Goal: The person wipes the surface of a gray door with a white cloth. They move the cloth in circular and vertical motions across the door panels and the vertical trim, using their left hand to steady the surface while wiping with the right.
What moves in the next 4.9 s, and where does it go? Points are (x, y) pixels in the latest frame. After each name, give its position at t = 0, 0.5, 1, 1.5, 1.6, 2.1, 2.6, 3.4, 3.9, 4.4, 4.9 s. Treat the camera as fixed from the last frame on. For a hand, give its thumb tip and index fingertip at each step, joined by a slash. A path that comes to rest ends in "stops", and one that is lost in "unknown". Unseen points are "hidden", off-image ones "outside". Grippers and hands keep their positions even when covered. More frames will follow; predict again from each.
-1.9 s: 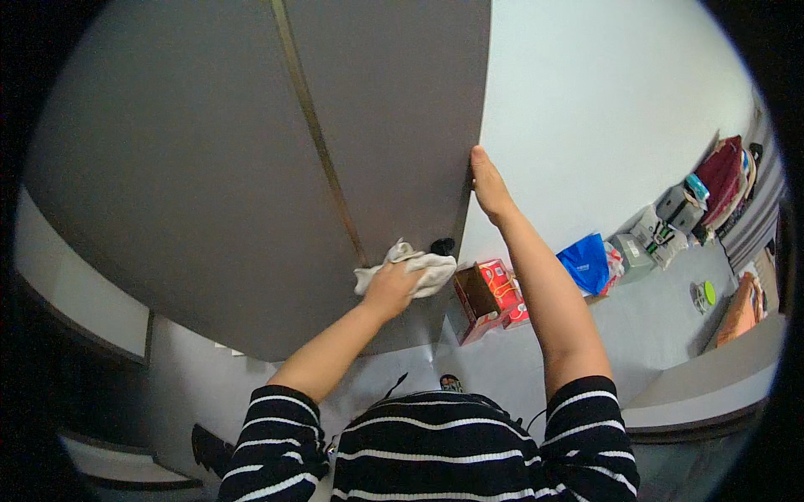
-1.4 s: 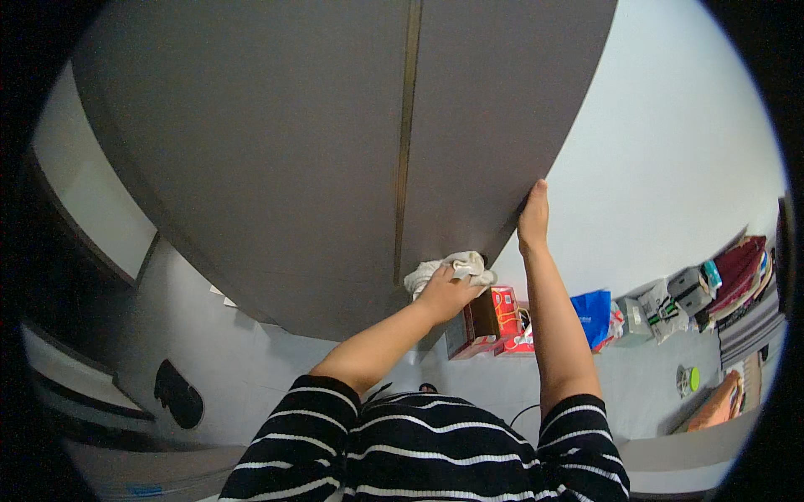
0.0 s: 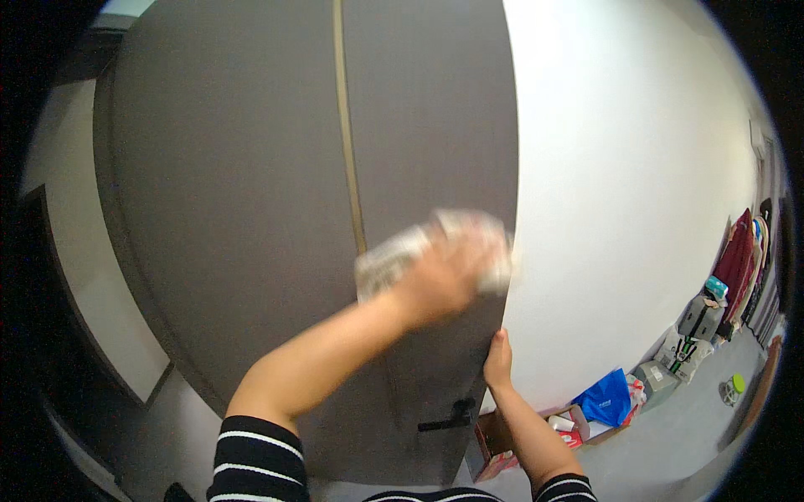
white cloth: (433, 255) (230, 23) (374, 47) outside outside (225, 65) (224, 70) (416, 39) (411, 48) (400, 37) (471, 47)
left hand: (470, 275)/(495, 243) outside (385, 66)/(388, 42) outside outside (240, 54)/(233, 27) (239, 49)/(227, 30) (294, 123)/(288, 77) (326, 141)/(326, 96) (289, 157)/(267, 112) (280, 192)/(246, 150)
right hand: (501, 333)/(487, 324) (493, 353)/(483, 337) (508, 346)/(495, 332) (505, 355)/(494, 342) (509, 347)/(505, 331) (479, 78)/(523, 48) (365, 116)/(382, 75) (432, 4)/outside (410, 39)/(421, 6) (396, 22)/outside (457, 38)/(479, 21)

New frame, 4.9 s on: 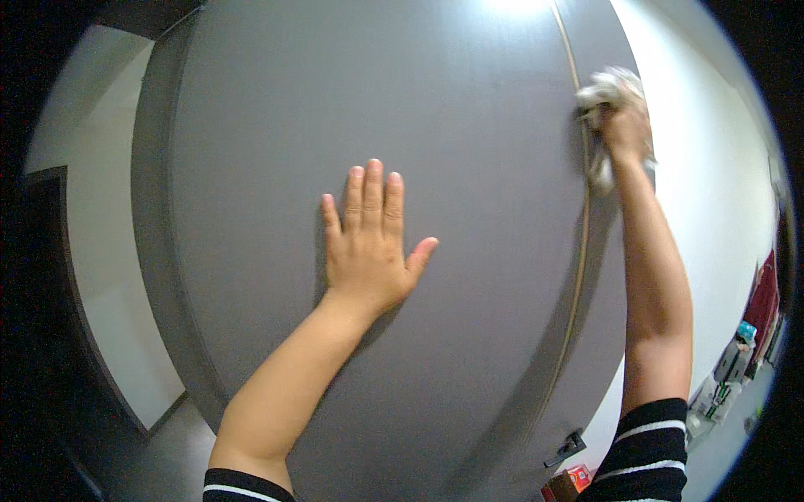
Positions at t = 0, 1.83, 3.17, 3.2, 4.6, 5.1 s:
white cloth: (608, 110) (496, 40) (357, 205) (382, 134) (213, 300) outside
left hand: (427, 242)/(393, 176) (451, 349)/(449, 293) (307, 365)/(293, 322) (305, 365)/(291, 323) (298, 401)/(307, 373) (266, 300)/(246, 228)
right hand: (600, 99)/(614, 85) (489, 53)/(501, 20) (403, 220)/(362, 177) (408, 171)/(377, 121) (222, 288)/(187, 288) outside

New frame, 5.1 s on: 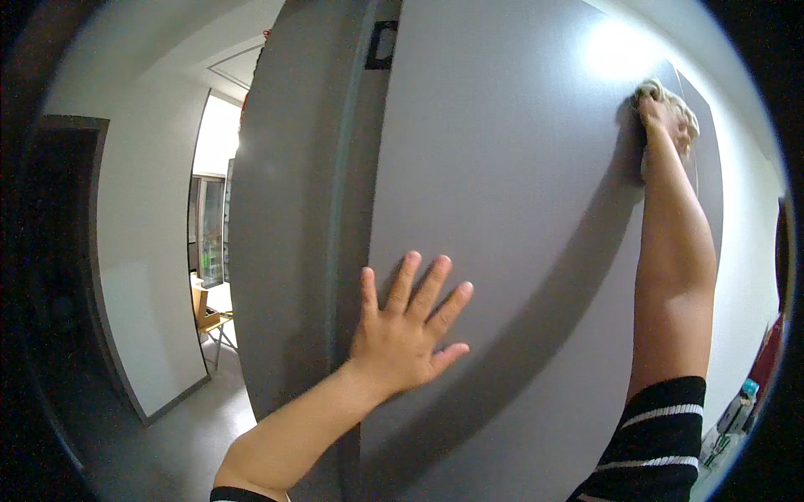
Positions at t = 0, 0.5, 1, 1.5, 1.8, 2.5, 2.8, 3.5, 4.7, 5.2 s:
white cloth: (666, 113) (394, 63) (366, 340) (414, 86) (400, 152) (311, 291) (353, 192) (349, 80) (407, 304) (464, 401)
left hand: (460, 348)/(468, 288) (474, 337)/(479, 281) (412, 458)/(425, 446) (396, 466)/(405, 453) (377, 428)/(376, 410) (343, 343)/(336, 310) (333, 212)/(317, 183) (349, 110)/(334, 77) (400, 350)/(413, 332) (452, 438)/(463, 398)
right hand: (650, 92)/(675, 101) (391, 74)/(373, 33) (372, 386)/(358, 375) (384, 81)/(386, 43) (377, 190)/(379, 164) (329, 359)/(304, 297) (440, 315)/(431, 266) (420, 361)/(419, 322) (437, 393)/(457, 370) (434, 453)/(459, 417)

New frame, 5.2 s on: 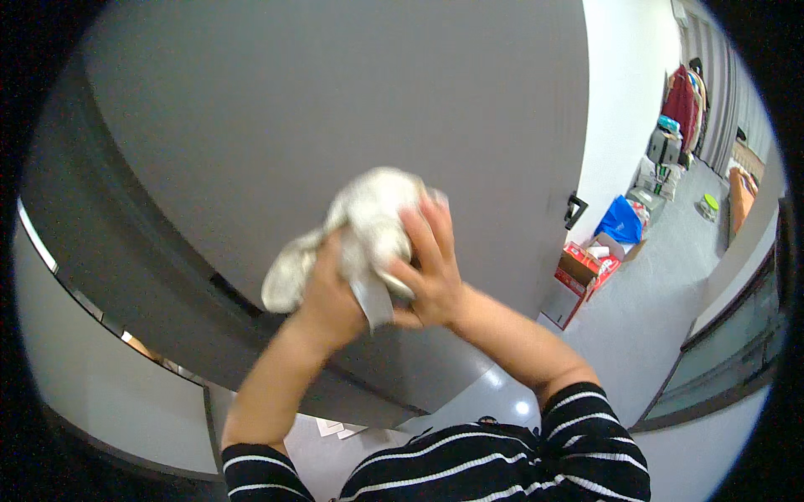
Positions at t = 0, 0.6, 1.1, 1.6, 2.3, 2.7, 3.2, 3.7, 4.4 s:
white cloth: (367, 232) (502, 252) (491, 228) (500, 111) (540, 145) (595, 123) (470, 107) (295, 121) (126, 79)
left hand: (388, 282)/(365, 227) (360, 284)/(362, 249) (384, 262)/(377, 221) (393, 266)/(388, 223) (390, 268)/(385, 224) (398, 267)/(385, 225) (392, 277)/(386, 237) (396, 278)/(398, 250) (324, 276)/(301, 230)
right hand: (381, 314)/(373, 257) (493, 255)/(509, 242) (486, 229)/(507, 219) (490, 139)/(513, 123) (504, 173)/(516, 165) (579, 126)/(589, 137) (465, 130)/(471, 103) (316, 152)/(290, 130) (146, 130)/(105, 107)

